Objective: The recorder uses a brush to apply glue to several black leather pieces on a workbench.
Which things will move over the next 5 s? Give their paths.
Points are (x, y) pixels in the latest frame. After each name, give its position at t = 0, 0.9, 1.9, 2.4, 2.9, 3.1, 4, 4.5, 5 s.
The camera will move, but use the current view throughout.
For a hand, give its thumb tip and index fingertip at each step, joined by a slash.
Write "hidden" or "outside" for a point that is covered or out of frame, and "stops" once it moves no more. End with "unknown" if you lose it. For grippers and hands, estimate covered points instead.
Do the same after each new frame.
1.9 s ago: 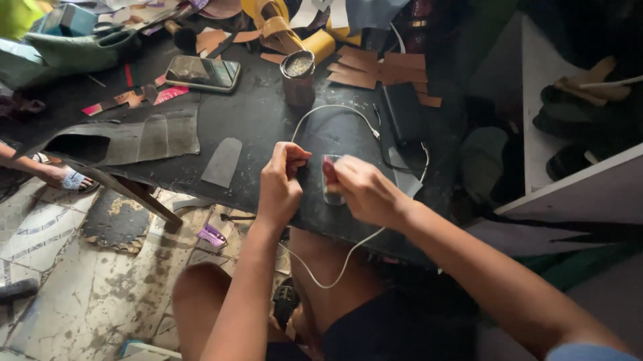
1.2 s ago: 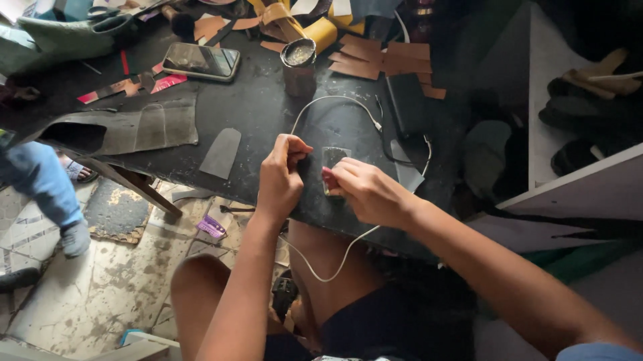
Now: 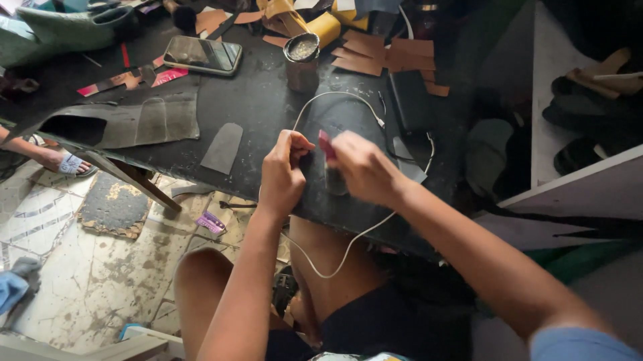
red-handled glue brush: (328, 148) (325, 147) (334, 159) (336, 159) (336, 186) (336, 174) (374, 118) (363, 153) (364, 147)
left hand: (293, 161)/(305, 143) (293, 161)/(304, 144) (310, 156)/(310, 142) (316, 160)/(310, 143) (318, 160)/(310, 144) (320, 162)/(310, 144) (321, 164)/(310, 145) stops
right hand: (333, 167)/(330, 157) (329, 167)/(331, 159) (338, 178)/(340, 171) (346, 171)/(339, 161) (354, 194)/(336, 187) (345, 188)/(335, 179) (356, 141)/(357, 133) (348, 160)/(357, 154) (350, 154)/(358, 149)

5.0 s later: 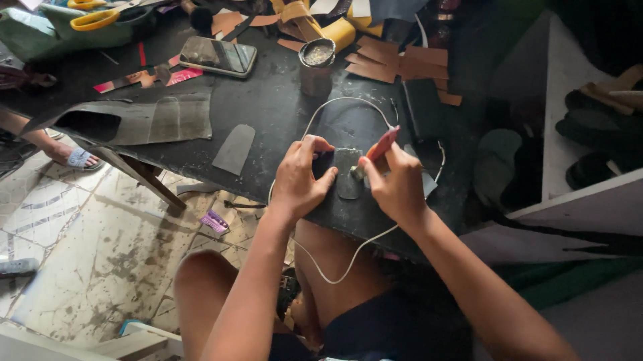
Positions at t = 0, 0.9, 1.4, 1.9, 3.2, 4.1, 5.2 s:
red-handled glue brush: (376, 151) (368, 123) (360, 120) (375, 108) (366, 129) (372, 94) (509, 135)
black rounded leather piece: (234, 150) (234, 150) (234, 150) (234, 150) (234, 150) (234, 150) (390, 210)
left hand: (335, 169)/(326, 147) (335, 169)/(320, 144) (334, 169)/(312, 142) (335, 169)/(313, 143) (334, 169)/(312, 144) (225, 151)/(198, 132) (370, 187)/(371, 174)
right hand: (362, 158)/(370, 153) (353, 130)/(360, 130) (345, 129)/(356, 127) (361, 117)/(370, 116) (352, 141)/(359, 140) (392, 79)/(382, 88) (517, 127)/(504, 132)

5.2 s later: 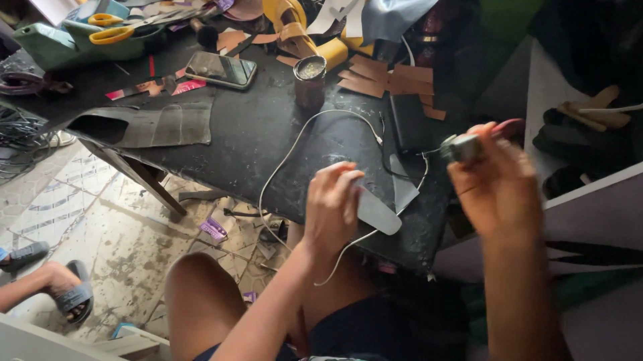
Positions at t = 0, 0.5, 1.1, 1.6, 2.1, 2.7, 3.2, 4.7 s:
red-handled glue brush: (480, 140) (385, 186) (383, 208) (387, 215) (425, 136) (350, 138) (365, 134) (344, 111)
left hand: (357, 188)/(358, 176) (369, 239)/(372, 223) (369, 236)/(368, 224) (369, 236)/(369, 224) (332, 200)/(325, 192) (307, 171)/(310, 150) (301, 172)/(307, 147) (298, 200)/(300, 191)
right hand: (487, 134)/(476, 138) (369, 196)/(377, 190) (377, 210)/(384, 208) (380, 209)/(385, 207) (427, 126)/(422, 131) (341, 144)/(348, 142) (349, 145)/(348, 150) (335, 115)/(337, 119)

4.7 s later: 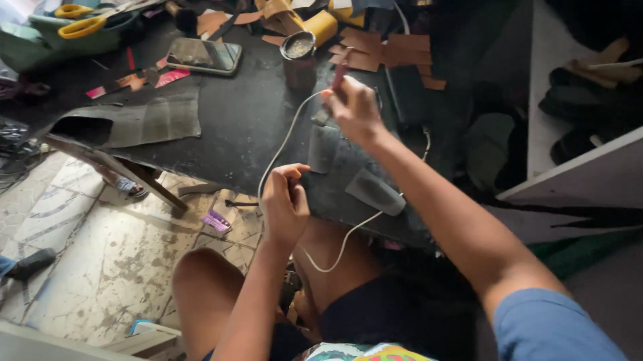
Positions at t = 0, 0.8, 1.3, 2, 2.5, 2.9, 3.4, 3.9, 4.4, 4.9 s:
red-handled glue brush: (335, 88) (309, 119) (348, 103) (384, 93) (363, 121) (411, 107) (389, 177) (383, 173) (362, 176) (371, 159)
left hand: (294, 186)/(295, 176) (289, 182)/(289, 171) (292, 183)/(294, 169) (292, 182)/(292, 170) (293, 182)/(292, 169) (299, 185)/(298, 176) (352, 208)/(354, 201) (353, 206)/(352, 198) (352, 205)/(351, 196) (362, 218)/(359, 207)
right hand: (326, 93)/(328, 98) (309, 136)/(318, 133) (338, 109)/(345, 111) (371, 93)/(375, 96) (366, 116)/(365, 118) (419, 98)/(419, 98) (377, 187)/(385, 180) (370, 179)/(378, 175) (356, 178)/(367, 180) (357, 172)/(368, 172)

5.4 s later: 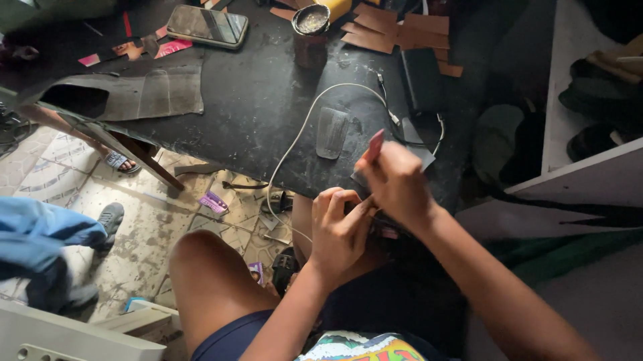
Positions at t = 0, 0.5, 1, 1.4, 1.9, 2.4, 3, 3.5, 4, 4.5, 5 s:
red-handled glue brush: (372, 152) (366, 159) (388, 145) (387, 140) (390, 146) (396, 158) (401, 128) (457, 140) (457, 196) (407, 149) (354, 142)
black rounded leather piece: (360, 178) (360, 178) (360, 178) (360, 178) (360, 178) (360, 178) (360, 178) (360, 178) (391, 188) (364, 166) (352, 161)
left hand: (371, 213)/(373, 199) (370, 213)/(371, 200) (371, 212)/(374, 197) (371, 211)/(375, 196) (370, 211)/(373, 196) (368, 212)/(373, 197) (371, 231)/(369, 220) (386, 242)/(390, 236) (385, 238)/(383, 228) (381, 243)/(382, 234) (329, 187)/(323, 178)
right hand: (360, 162)/(371, 161) (357, 165)/(367, 166) (375, 157)/(383, 154) (376, 150)/(387, 150) (380, 156)/(389, 157) (382, 169)/(392, 168) (384, 144)/(387, 142) (435, 143)/(437, 141) (441, 191)/(442, 193) (398, 147)/(396, 148) (347, 157)/(355, 149)

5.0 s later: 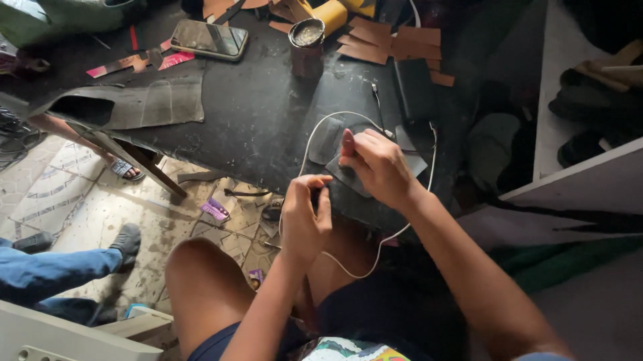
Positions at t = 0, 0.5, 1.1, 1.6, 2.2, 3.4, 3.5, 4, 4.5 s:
red-handled glue brush: (348, 146) (341, 146) (368, 127) (338, 160) (354, 152) (362, 137) (366, 148) (438, 30) hidden
left hand: (325, 190)/(318, 182) (330, 193)/(321, 185) (329, 190)/(318, 174) (330, 189)/(316, 169) (332, 189)/(317, 178) (331, 189)/(321, 169) (331, 189)/(320, 180) (306, 175)/(301, 167) (288, 44)/(262, 20)
right hand: (342, 161)/(349, 154) (337, 162)/(345, 153) (351, 147)/(356, 137) (344, 174)/(337, 159) (356, 174)/(361, 163) (352, 148)/(361, 145) (358, 159)/(366, 154) (461, 28)/(446, 40) outside

